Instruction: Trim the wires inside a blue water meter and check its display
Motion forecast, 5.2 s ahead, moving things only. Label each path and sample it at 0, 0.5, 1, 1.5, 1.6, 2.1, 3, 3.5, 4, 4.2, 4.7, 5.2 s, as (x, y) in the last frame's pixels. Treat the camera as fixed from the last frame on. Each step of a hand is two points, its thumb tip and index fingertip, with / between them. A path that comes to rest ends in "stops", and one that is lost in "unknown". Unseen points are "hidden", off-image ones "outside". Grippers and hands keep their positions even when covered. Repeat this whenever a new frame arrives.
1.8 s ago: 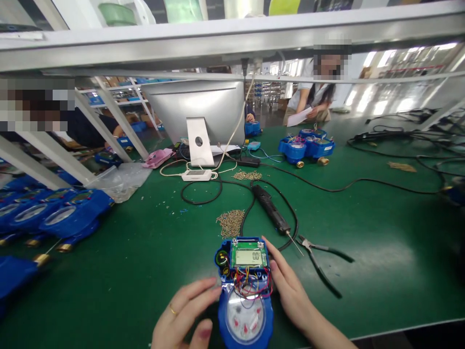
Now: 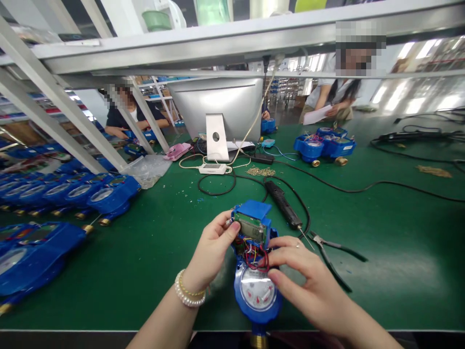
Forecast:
LCD circuit board in blue holder: (251, 223) (288, 243) (287, 240) (271, 261) (273, 252) (277, 230) (236, 219) (263, 233) (289, 244) (281, 236) (282, 245) (226, 239)
left hand: (240, 222)/(246, 216) (258, 225)/(262, 225) (246, 226)/(244, 223) (254, 222)/(260, 227) (254, 221)/(260, 226) (248, 223)/(260, 223) (229, 229)/(232, 229) (247, 221)/(257, 234) (245, 231)/(248, 237) (247, 250)/(245, 261) (246, 217)/(251, 214) (241, 256)/(239, 239)
right hand: (275, 265)/(269, 261) (287, 243)/(276, 223) (285, 248)/(279, 210) (303, 277)/(271, 245) (300, 260)/(267, 248) (273, 245)/(274, 238) (268, 241)/(271, 249) (309, 286)/(277, 283) (297, 240)/(276, 221) (296, 238)/(276, 216) (282, 241)/(278, 219) (274, 262)/(268, 216)

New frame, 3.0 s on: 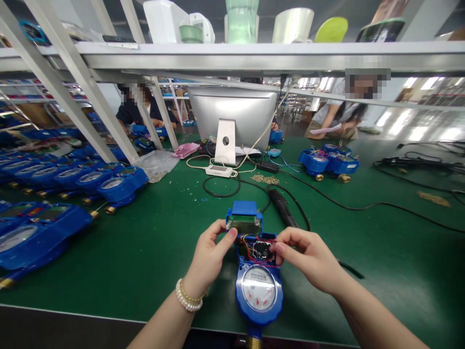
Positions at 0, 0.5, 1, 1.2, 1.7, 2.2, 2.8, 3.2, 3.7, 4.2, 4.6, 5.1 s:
LCD circuit board in blue holder: (244, 221) (270, 236) (294, 250) (287, 242) (287, 250) (234, 239) (239, 235) (235, 232) (238, 234) (236, 238) (242, 240) (242, 241)
left hand: (237, 229)/(239, 231) (256, 224)/(264, 237) (255, 233)/(256, 239) (255, 251)/(252, 261) (254, 220)/(258, 218) (247, 257)/(246, 241) (245, 238)/(244, 229) (238, 235)/(239, 232) (246, 231)/(249, 224) (243, 233)/(247, 227) (250, 240)/(249, 229) (249, 240)/(250, 229)
right hand: (274, 245)/(276, 254) (313, 291)/(286, 283) (301, 247)/(283, 227) (300, 246)/(284, 222) (287, 246)/(284, 225) (282, 264)/(278, 221) (276, 239)/(276, 244) (271, 229)/(267, 231) (289, 247)/(280, 232) (267, 288)/(259, 275) (314, 260)/(310, 233) (260, 265)/(261, 277)

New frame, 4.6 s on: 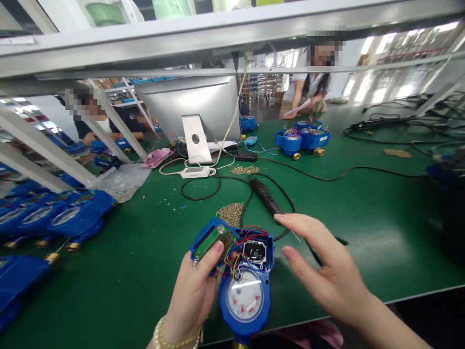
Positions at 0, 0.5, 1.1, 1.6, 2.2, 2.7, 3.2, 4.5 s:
cutting pliers with dark handles: (318, 242) (318, 242) (318, 242) (298, 250) (271, 258) (271, 260) (273, 261) (275, 261)
left hand: (223, 243)/(223, 230) (219, 244)/(222, 231) (218, 239)/(221, 235) (221, 240)/(224, 227) (224, 245)/(224, 227) (229, 250)/(228, 235) (229, 244)/(224, 228) (234, 238)/(235, 226)
right hand: (290, 247)/(282, 220) (239, 267)/(243, 278) (312, 249)/(324, 222) (302, 263)/(299, 241) (279, 271)/(279, 242) (278, 272)/(274, 243) (280, 269)/(276, 249) (278, 272)/(274, 247)

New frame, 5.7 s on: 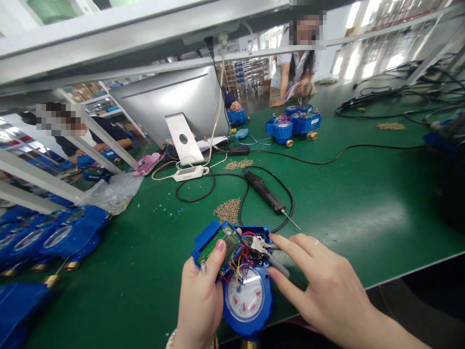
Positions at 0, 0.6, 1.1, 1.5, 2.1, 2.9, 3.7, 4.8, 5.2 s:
cutting pliers with dark handles: (271, 255) (270, 257) (268, 255) (266, 256) (267, 260) (340, 233) (277, 263) stops
left hand: (223, 240)/(224, 224) (222, 240)/(225, 223) (220, 238)/(228, 223) (219, 239)/(230, 227) (225, 237)/(235, 233) (219, 240)/(228, 233) (228, 258)/(218, 230) (227, 249)/(219, 224) (229, 252)/(224, 232)
right hand: (275, 266)/(270, 239) (274, 269)/(267, 248) (272, 266)/(266, 237) (273, 269)/(266, 243) (278, 256)/(261, 272) (339, 243)/(334, 221) (290, 278)/(279, 245) (288, 275)/(276, 245) (286, 273)/(276, 242)

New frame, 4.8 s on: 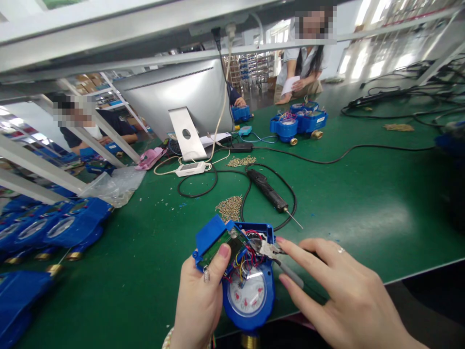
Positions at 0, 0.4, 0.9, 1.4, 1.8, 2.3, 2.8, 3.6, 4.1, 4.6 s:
LCD circuit board in blue holder: (219, 246) (220, 246) (221, 245) (220, 246) (220, 247) (219, 245) (219, 237) (246, 217) stops
cutting pliers with dark handles: (280, 259) (279, 257) (278, 257) (277, 257) (276, 258) (275, 260) (311, 226) stops
left hand: (231, 245)/(222, 219) (233, 248)/(227, 227) (230, 244)/(220, 219) (229, 243)/(226, 224) (228, 244)/(227, 227) (223, 241)/(220, 219) (219, 233)/(224, 218) (228, 240)/(231, 227) (234, 243)/(236, 244) (223, 235)/(233, 239)
right hand: (292, 272)/(280, 242) (290, 271)/(280, 240) (288, 272)/(277, 244) (286, 272)/(277, 241) (286, 272)/(277, 240) (281, 277)/(269, 249) (310, 232)/(312, 215) (254, 216)/(257, 220) stops

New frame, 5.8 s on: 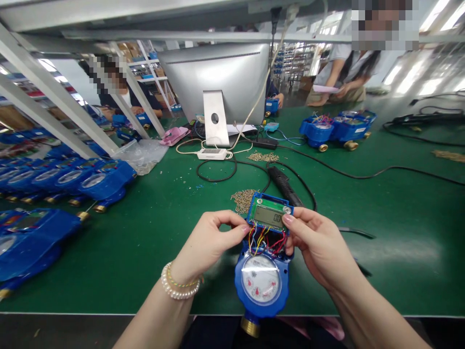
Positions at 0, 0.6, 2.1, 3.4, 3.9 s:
left hand: (250, 228)/(249, 233) (256, 234)/(247, 234) (258, 233)/(252, 230) (255, 233)/(252, 235) (260, 228)/(258, 238)

